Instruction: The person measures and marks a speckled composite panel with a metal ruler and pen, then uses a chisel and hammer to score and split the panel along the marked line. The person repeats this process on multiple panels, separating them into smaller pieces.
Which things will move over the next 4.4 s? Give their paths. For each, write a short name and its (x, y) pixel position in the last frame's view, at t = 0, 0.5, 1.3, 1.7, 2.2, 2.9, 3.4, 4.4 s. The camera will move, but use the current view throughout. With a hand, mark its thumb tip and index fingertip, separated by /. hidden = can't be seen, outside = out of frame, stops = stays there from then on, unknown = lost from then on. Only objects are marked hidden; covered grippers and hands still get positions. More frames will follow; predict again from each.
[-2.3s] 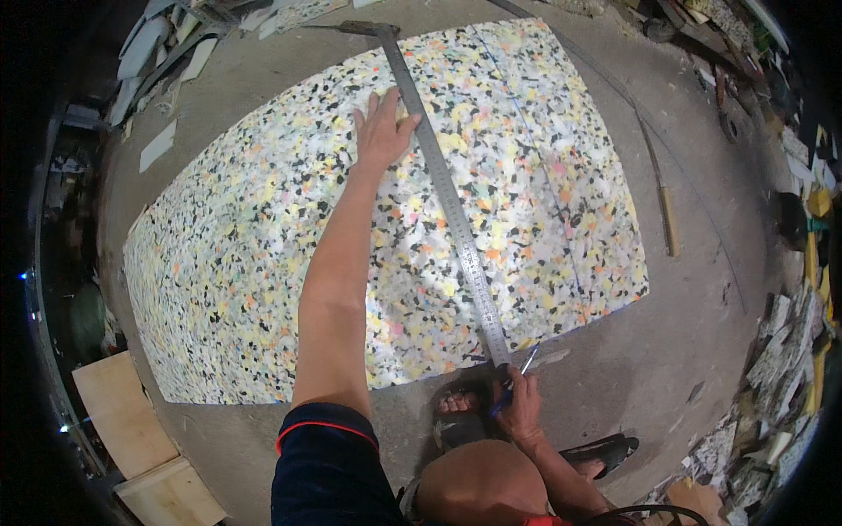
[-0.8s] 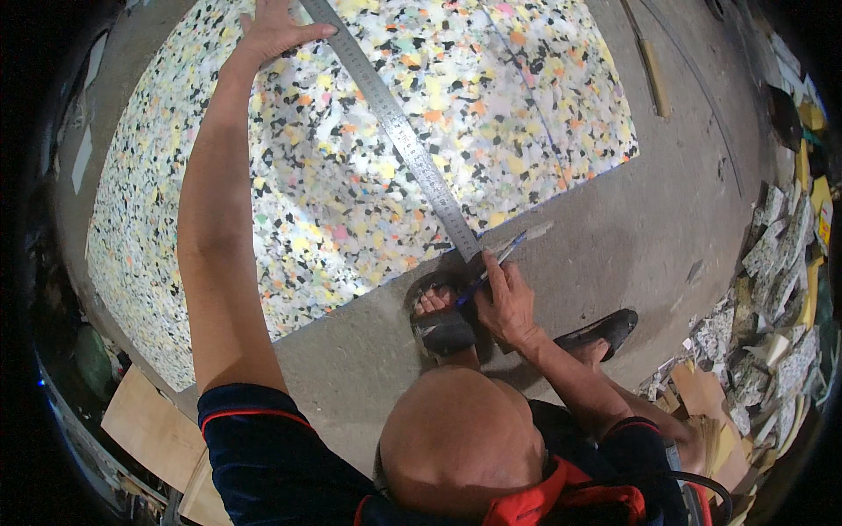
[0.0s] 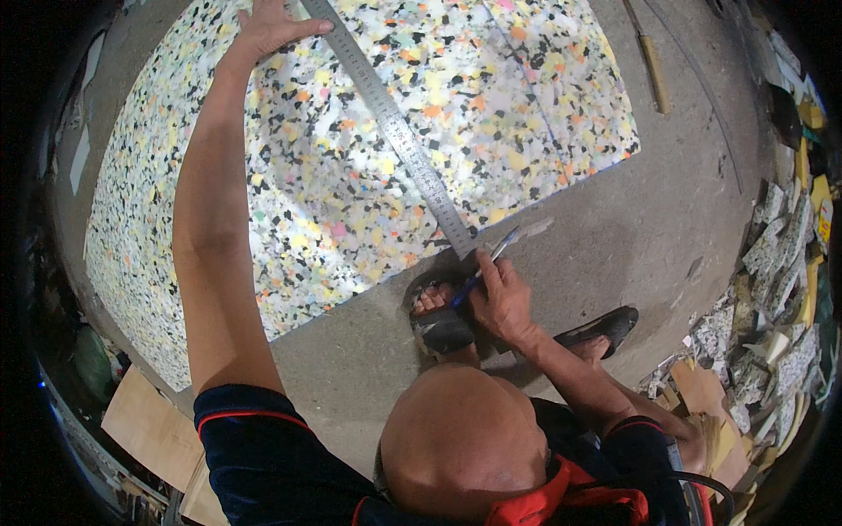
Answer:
long steel ruler: (403, 142) (402, 139) (388, 123) (370, 85) (378, 89) (364, 81) (359, 60) (411, 144)
blue pen: (484, 268) (484, 266) (487, 274) (489, 264) (492, 266) (496, 44) outside (473, 198)
right hand: (479, 289)/(480, 250) (479, 288)/(480, 250) (480, 292)/(482, 255) (482, 285)/(484, 249) (485, 291)/(487, 251) (456, 45)/(452, 33) outside (464, 189)/(448, 160)

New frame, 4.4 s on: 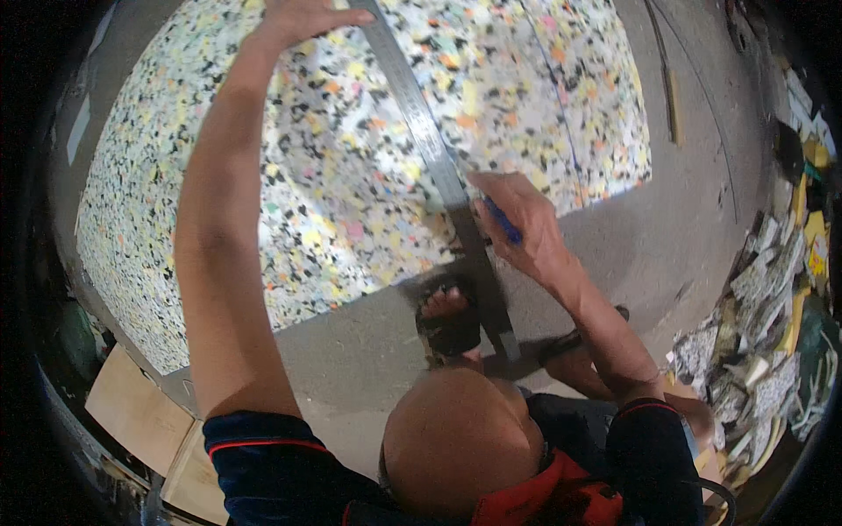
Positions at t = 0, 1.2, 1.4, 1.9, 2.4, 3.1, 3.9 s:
long steel ruler: (430, 147) (404, 72) (397, 60) (395, 54) (405, 101) (425, 158) (425, 158)
blue pen: (495, 214) outside outside outside (479, 106) (474, 286) (464, 264)
left hand: (363, 28)/outside (381, 34)/outside (380, 35)/outside (382, 35)/outside (372, 23)/outside (374, 232)/(386, 255) (361, 222)/(394, 255)
right hand: (486, 204)/(475, 174) outside outside outside (468, 124)/(464, 115) (488, 301)/(500, 297) (482, 295)/(471, 277)

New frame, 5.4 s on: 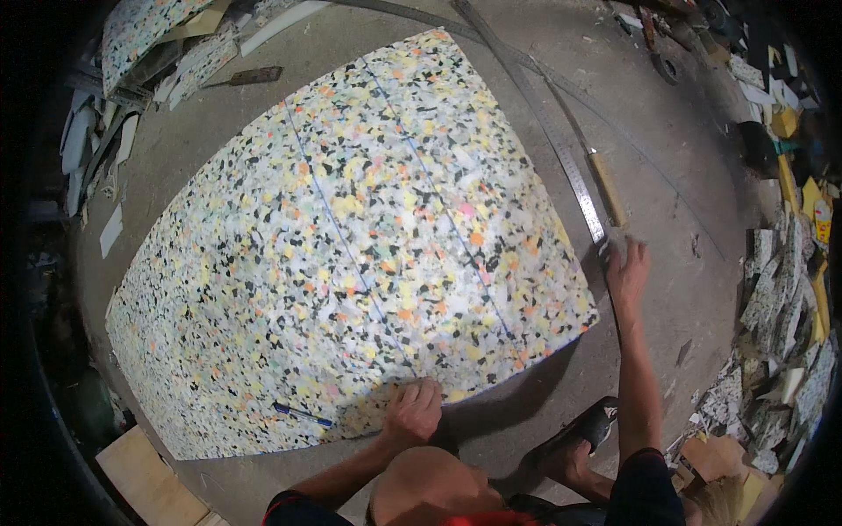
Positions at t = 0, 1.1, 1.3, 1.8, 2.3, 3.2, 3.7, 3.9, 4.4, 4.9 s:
long knife with pale wooden handle: (592, 154) (422, 139) (421, 141) (419, 143) (407, 128) (412, 134) (414, 132) (416, 130) (424, 150) (432, 165)
left hand: (434, 400)/(435, 384) (359, 61)/(349, 70) (360, 62)/(352, 74) (364, 63)/(352, 74) (362, 64)/(352, 74) (363, 66)/(354, 71) (363, 67)/(353, 67) (365, 64)/(355, 63) (362, 64)/(349, 60) (357, 64)/(339, 54)
right hand: (616, 249)/(632, 233) (444, 214)/(443, 159) (442, 214)/(440, 159) (445, 222)/(440, 163) (437, 195)/(422, 141) (444, 205)/(426, 142) (448, 204)/(430, 141) (450, 193)/(430, 140) (459, 220)/(438, 166) (470, 236)/(450, 181)

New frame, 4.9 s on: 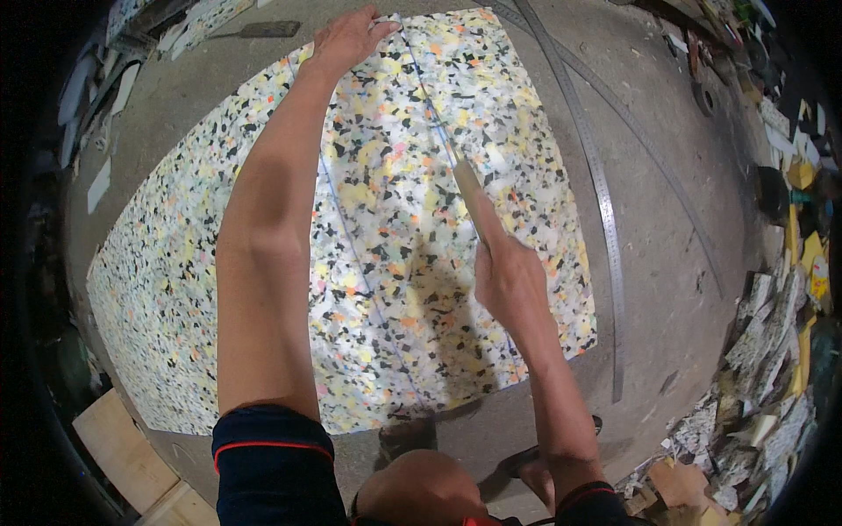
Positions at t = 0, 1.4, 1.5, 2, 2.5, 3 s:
long knife with pale wooden handle: (462, 162) (487, 241) (488, 240) (500, 277) (503, 294) (498, 296)
left hand: (387, 28)/(368, 14) (377, 46)/(356, 10) (380, 50)/(360, 14) (371, 41)/outside (360, 35)/outside (350, 26)/outside
right hand: (492, 250)/(483, 186) (515, 329)/(510, 277) (514, 327)/(509, 276) (522, 356)/(521, 311) (522, 368)/(523, 325) (514, 377)/(518, 331)

